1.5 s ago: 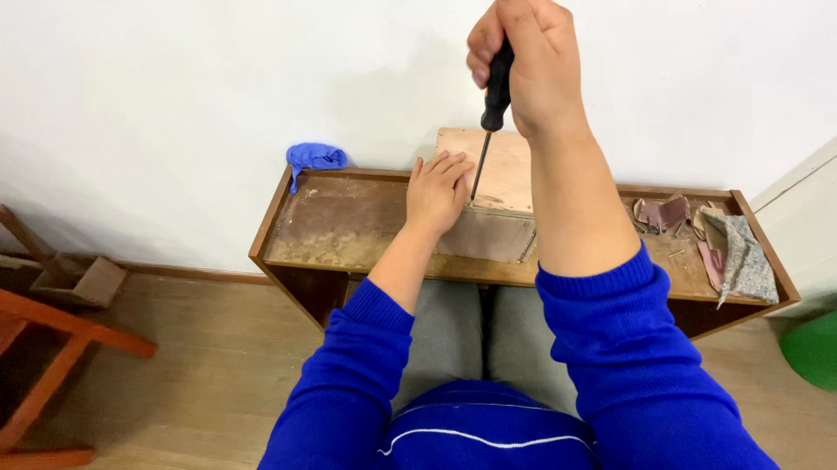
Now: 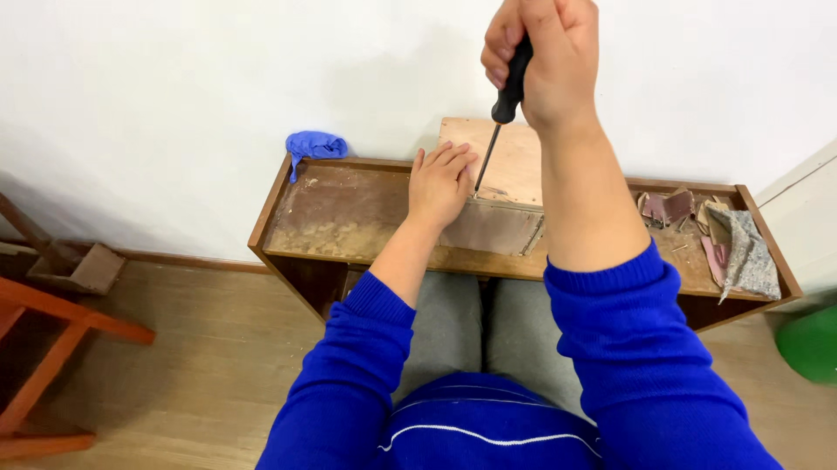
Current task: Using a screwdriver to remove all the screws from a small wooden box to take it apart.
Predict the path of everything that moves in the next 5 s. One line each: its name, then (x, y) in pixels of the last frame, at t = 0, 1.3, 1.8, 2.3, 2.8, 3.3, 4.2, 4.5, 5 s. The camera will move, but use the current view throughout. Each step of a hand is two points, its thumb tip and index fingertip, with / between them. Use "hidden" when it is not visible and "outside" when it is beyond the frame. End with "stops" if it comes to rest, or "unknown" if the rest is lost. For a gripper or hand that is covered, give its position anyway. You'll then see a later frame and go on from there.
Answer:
black and orange screwdriver: (506, 104) (524, 89) (505, 116) (503, 114) (506, 97) (511, 93) (502, 91) (496, 101) (493, 86)
right hand: outside/(521, 45) outside (511, 19)/(512, 44) (510, 12)/(513, 40) outside outside/(523, 24) outside/(502, 23) outside/(489, 22) outside/(472, 10)

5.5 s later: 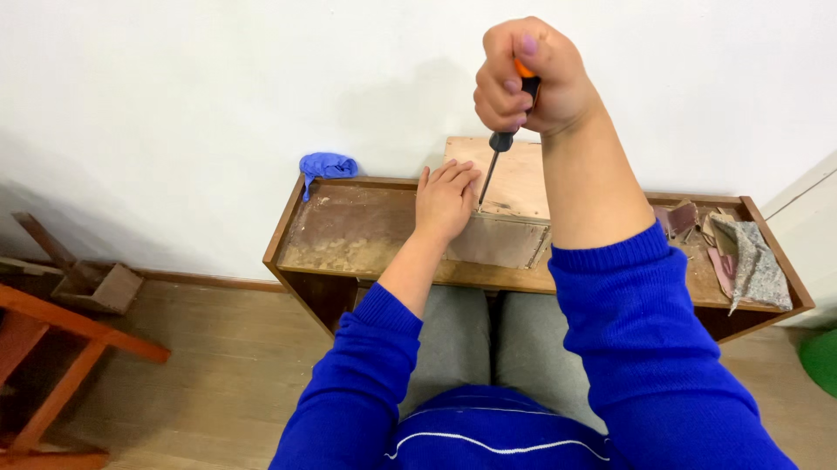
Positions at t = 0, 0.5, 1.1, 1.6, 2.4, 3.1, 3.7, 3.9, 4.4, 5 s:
black and orange screwdriver: (504, 134) (499, 140) (499, 142) (505, 117) (513, 117) (515, 110) (608, 129) (633, 183) (550, 228) (552, 230)
left hand: (471, 183)/(479, 173) (470, 183)/(479, 175) (468, 183)/(479, 173) (469, 181)/(479, 172) (485, 206)/(483, 201) (484, 206)/(478, 205) (485, 204)/(476, 202) (482, 199)/(468, 210) (480, 197)/(470, 210) (478, 199)/(466, 219)
right hand: (516, 41)/(514, 86) (504, 52)/(516, 93) (495, 55)/(517, 108) (509, 21)/(497, 71) (566, 33)/(523, 33) (529, 52)/(539, 44) (689, 96)/(626, 57) (692, 160)/(633, 142) (528, 231)/(533, 213) (532, 236)/(535, 210)

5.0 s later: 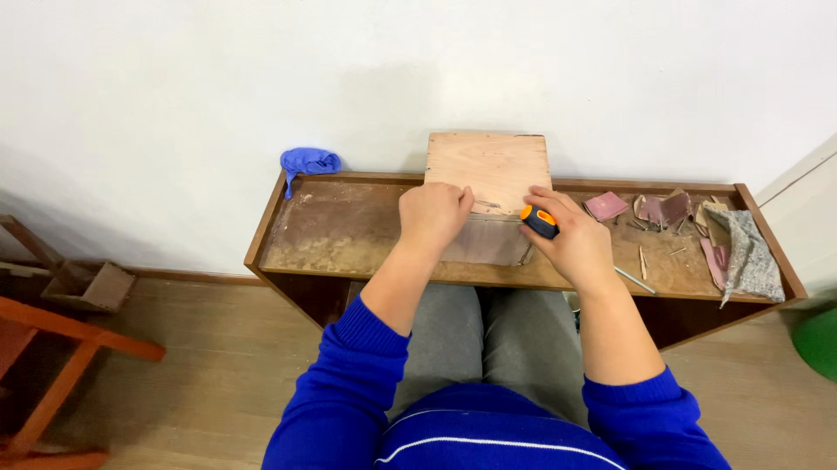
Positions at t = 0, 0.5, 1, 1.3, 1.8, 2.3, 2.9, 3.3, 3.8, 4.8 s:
black and orange screwdriver: (544, 225) (551, 249) (608, 232) (619, 234) (712, 223) (730, 265) (635, 332) (615, 329) (611, 326) (606, 323)
small wooden box: (487, 195) (487, 195) (487, 195) (482, 194) (470, 196) (474, 196) (471, 196) (469, 197) (467, 197) (464, 203)
left hand: (466, 193)/(455, 214) (522, 229)/(510, 242) (501, 227)/(498, 202) (488, 228)/(488, 201) (464, 226)/(459, 204) (419, 216)/(397, 183) (515, 261)/(508, 222) (495, 248)/(499, 224) (493, 248)/(497, 226) (501, 259)/(490, 226)
right hand: (523, 230)/(526, 203) (523, 252)/(528, 236) (599, 240)/(607, 229) (614, 243)/(621, 229) (695, 229)/(715, 206) (759, 309)/(760, 299) (676, 339)/(659, 336) (654, 336)/(641, 334) (649, 334)/(635, 332) (634, 335)/(617, 349)

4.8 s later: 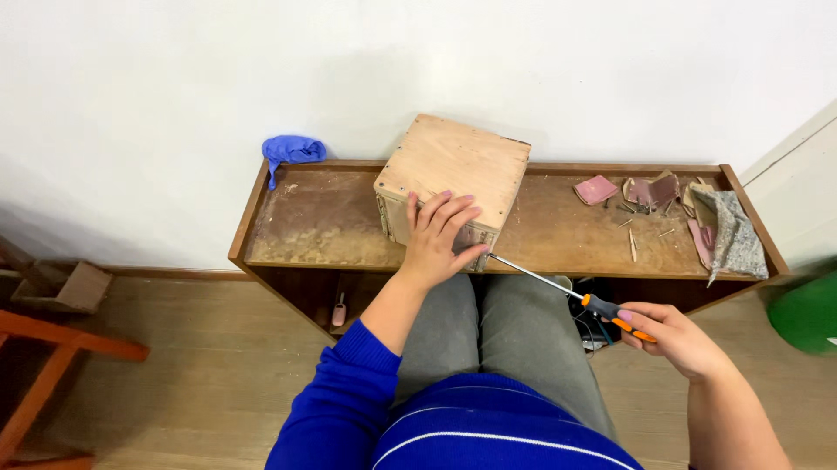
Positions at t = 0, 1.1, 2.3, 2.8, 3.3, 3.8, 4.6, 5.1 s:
black and orange screwdriver: (592, 303) (595, 300) (576, 317) (604, 314) (581, 321) (580, 316) (593, 307) (599, 290)
right hand: (619, 314)/(603, 328) (608, 316)/(610, 305) (592, 319)/(595, 345) (620, 340)/(619, 337) (600, 338)/(587, 334) (604, 336)/(599, 325) (622, 320)/(610, 313) (630, 291)/(618, 308)

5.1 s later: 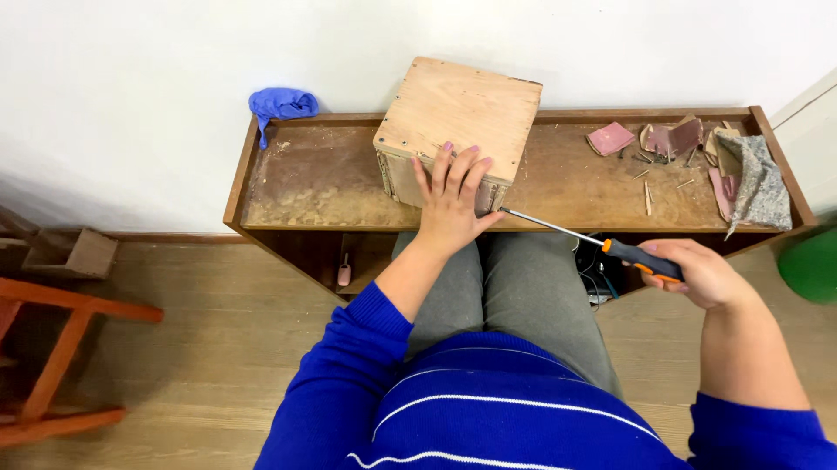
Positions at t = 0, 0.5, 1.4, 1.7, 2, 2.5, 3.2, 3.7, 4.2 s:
black and orange screwdriver: (613, 247) (620, 238) (618, 242) (619, 241) (625, 234) (624, 234) (621, 243) stops
right hand: (647, 248)/(633, 265) (638, 252)/(651, 233) (645, 262)/(651, 248) (651, 258)/(648, 250) (652, 255)/(663, 235) (655, 255)/(668, 235) (649, 260)/(654, 249) (649, 265)/(662, 248) (649, 265)/(668, 247)

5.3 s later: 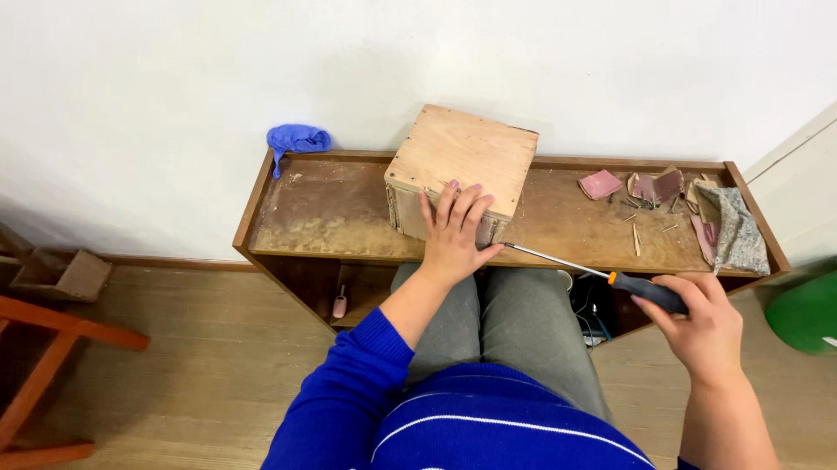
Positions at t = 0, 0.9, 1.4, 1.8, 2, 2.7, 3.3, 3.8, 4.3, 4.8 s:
black and orange screwdriver: (617, 281) (614, 286) (604, 292) (638, 282) (645, 270) (555, 227) (568, 224) stops
small metal screw: (506, 244) (506, 244) (506, 244) hidden hidden hidden (503, 242) (503, 243) (521, 249) (614, 217)
left hand: (502, 245)/(488, 198) (502, 244)/(487, 196) (502, 245)/(487, 197) (500, 238)/(515, 225) (496, 237)/(506, 238) (505, 243)/(515, 233) (496, 245)/(511, 216) stops
right hand: (639, 299)/(656, 283) (637, 308)/(649, 292) (627, 314)/(640, 298) (661, 302)/(679, 293) (662, 291)/(680, 285) (541, 250)/(548, 241) (501, 246)/(504, 242) (502, 245)/(501, 243) (512, 249)/(517, 246) (612, 222)/(620, 219)

